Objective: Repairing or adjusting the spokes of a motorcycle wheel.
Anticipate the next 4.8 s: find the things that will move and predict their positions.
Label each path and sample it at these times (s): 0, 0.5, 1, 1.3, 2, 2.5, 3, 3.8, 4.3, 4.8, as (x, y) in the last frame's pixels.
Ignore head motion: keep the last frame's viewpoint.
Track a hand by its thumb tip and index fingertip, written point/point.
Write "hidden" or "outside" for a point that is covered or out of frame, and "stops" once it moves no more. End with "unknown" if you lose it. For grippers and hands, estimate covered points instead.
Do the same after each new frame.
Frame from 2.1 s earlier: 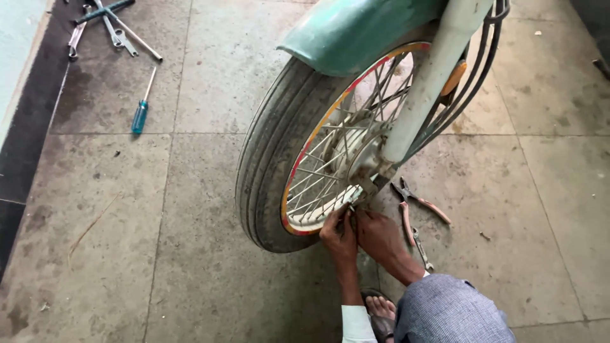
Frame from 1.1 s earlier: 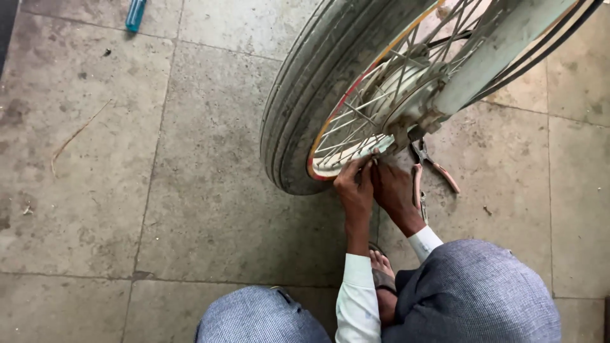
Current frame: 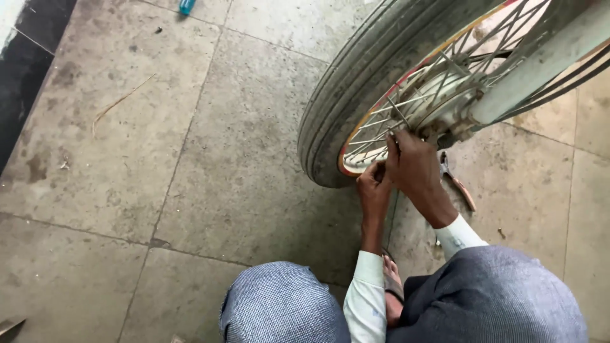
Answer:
steel combination spanner: (396, 142) (428, 153) (403, 177) (399, 170) (395, 161) (398, 163) (393, 127) (409, 215) (397, 216) (407, 176)
left hand: (392, 164)/(390, 165) (402, 166)/(400, 158) (384, 174)/(388, 153) (382, 163)/(384, 151) (384, 160)/(385, 149) (385, 157)/(386, 148) (385, 154)/(384, 149) (394, 163)/(389, 156) (392, 153)/(396, 171) (397, 153)/(400, 156)
right hand: (389, 138)/(395, 139) (440, 158)/(442, 168) (394, 175)/(399, 172) (390, 168)/(390, 164) (390, 166)/(392, 166) (392, 162)/(396, 165) (390, 130)/(396, 137) (424, 204)/(422, 205) (406, 202)/(408, 205) (414, 195)/(419, 188)

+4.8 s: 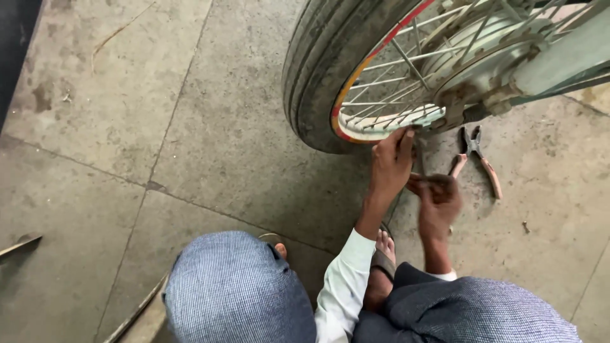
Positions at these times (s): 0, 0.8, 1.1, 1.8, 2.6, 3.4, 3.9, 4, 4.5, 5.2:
steel combination spanner: (421, 160) (420, 143) (423, 144) (431, 143) (435, 142) (433, 142) (434, 171) (435, 167) (436, 115) (443, 163)
left hand: (411, 133)/(415, 136) (407, 139)/(410, 129) (410, 144)/(411, 130) (413, 143)/(416, 130) (416, 144)/(419, 132) (418, 142)/(420, 131) (422, 144)/(425, 140) (424, 145)/(427, 141) (423, 141)/(423, 133) (418, 146)/(421, 139)
right hand: (424, 183)/(432, 176) (410, 141)/(420, 128) (402, 142)/(417, 124) (421, 146)/(425, 136) (419, 145)/(428, 130) (418, 147)/(426, 143) (431, 174)/(436, 164) (431, 168)/(441, 158) (423, 108)/(433, 109) (434, 149)/(440, 148)

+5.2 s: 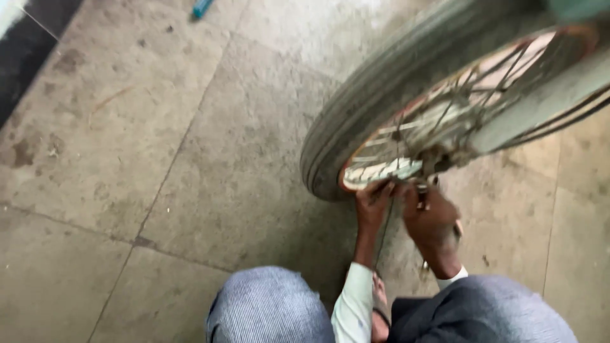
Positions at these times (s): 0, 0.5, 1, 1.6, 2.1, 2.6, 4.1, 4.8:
steel combination spanner: (421, 193) (403, 191) (399, 180) (400, 183) (395, 189) (417, 185) (399, 201) hidden
left hand: (391, 185)/(392, 178) (392, 178)/(395, 169) (395, 178)/(394, 168) (394, 179)/(395, 171) (388, 184)/(388, 179) (400, 188)/(402, 184) (394, 195)/(402, 184) (410, 199)/(415, 190)
right hand: (413, 183)/(417, 182) (399, 192)/(403, 188) (394, 178)/(396, 166) (391, 188)/(398, 183) (391, 196)/(397, 195) (408, 184)/(411, 181) (396, 213)/(402, 206) (391, 204)/(393, 199)

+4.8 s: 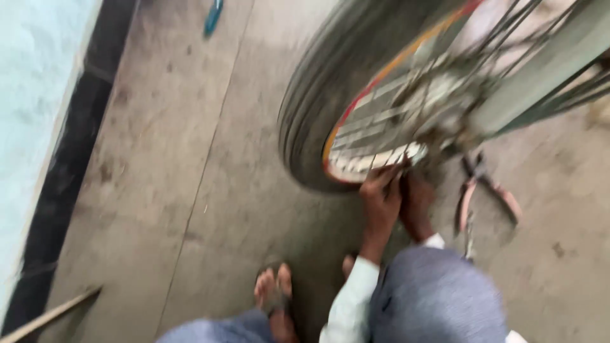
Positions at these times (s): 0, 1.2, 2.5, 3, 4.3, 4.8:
steel combination spanner: hidden (397, 177) (394, 206) (324, 149) (351, 170) (365, 165)
left hand: (395, 169)/(399, 158) (391, 168)/(394, 159) (396, 179)/(403, 180) (385, 168)/(391, 165) (376, 151)/(381, 143) (372, 152)/(376, 143)
right hand: (396, 175)/(400, 170) (407, 174)/(418, 161) (420, 214)/(436, 203) (362, 141)/(372, 144) (386, 180)/(388, 172) (386, 176)/(392, 160)

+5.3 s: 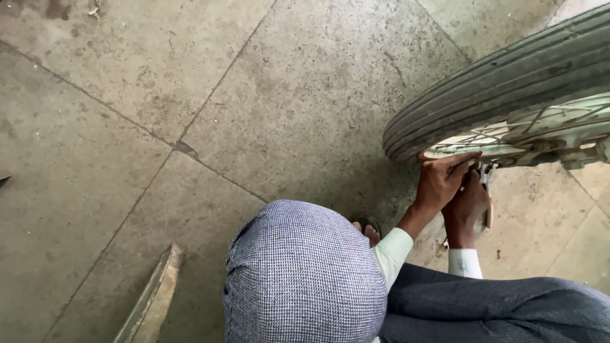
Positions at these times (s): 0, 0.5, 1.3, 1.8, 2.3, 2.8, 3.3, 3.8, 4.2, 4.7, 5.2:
steel combination spanner: (479, 168) (480, 166) (502, 129) (541, 194) (513, 227) (442, 204) (442, 204) (442, 204) (414, 207) (452, 200) (491, 154)
left hand: (472, 160)/(476, 151) (472, 159)/(478, 150) (466, 157)/(471, 151) (472, 155)/(473, 149) (474, 154)/(471, 152) (472, 152)/(465, 154) (464, 152)/(455, 152) (470, 149)/(471, 141) (456, 159)/(461, 153) (461, 164)/(462, 161) (471, 152)/(467, 150)
right hand: (448, 172)/(460, 170) (449, 172)/(462, 175) (496, 133)/(496, 138) (543, 174)/(542, 178) (509, 218)/(501, 218) (437, 197)/(440, 201) (478, 156)/(471, 142) (470, 153)/(462, 146) (415, 212)/(415, 200) (426, 215)/(431, 210) (457, 157)/(471, 145)

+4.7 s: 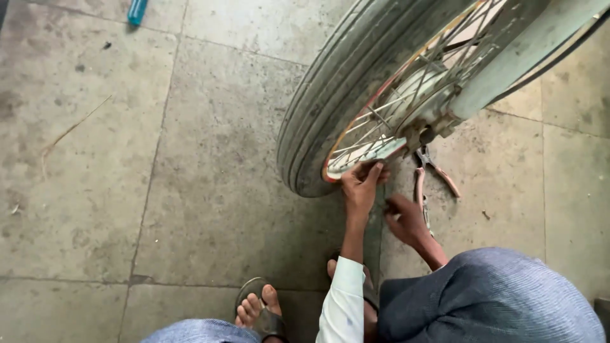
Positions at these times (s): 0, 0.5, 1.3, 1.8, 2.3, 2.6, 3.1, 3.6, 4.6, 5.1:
steel combination spanner: (387, 198) (375, 155) (374, 155) (367, 159) (345, 146) (346, 140) (370, 178) (359, 148) (363, 144) (358, 152)
left hand: (377, 163)/(379, 158) (374, 152)/(373, 150) (373, 151)/(368, 148) (373, 149)/(372, 145) (372, 149)/(377, 143) (372, 142)/(375, 136) (369, 139)/(374, 136) (362, 137)/(363, 133) (368, 141)/(364, 135) (369, 138)/(367, 133)
right hand: (384, 216)/(386, 210) (371, 159)/(377, 143) (377, 150)/(377, 145) (378, 155)/(385, 160) (376, 126)/(376, 124) (372, 120)/(377, 128) (392, 168)/(393, 162) (368, 146)/(377, 149) (374, 138)/(374, 135) (376, 147)/(378, 145)

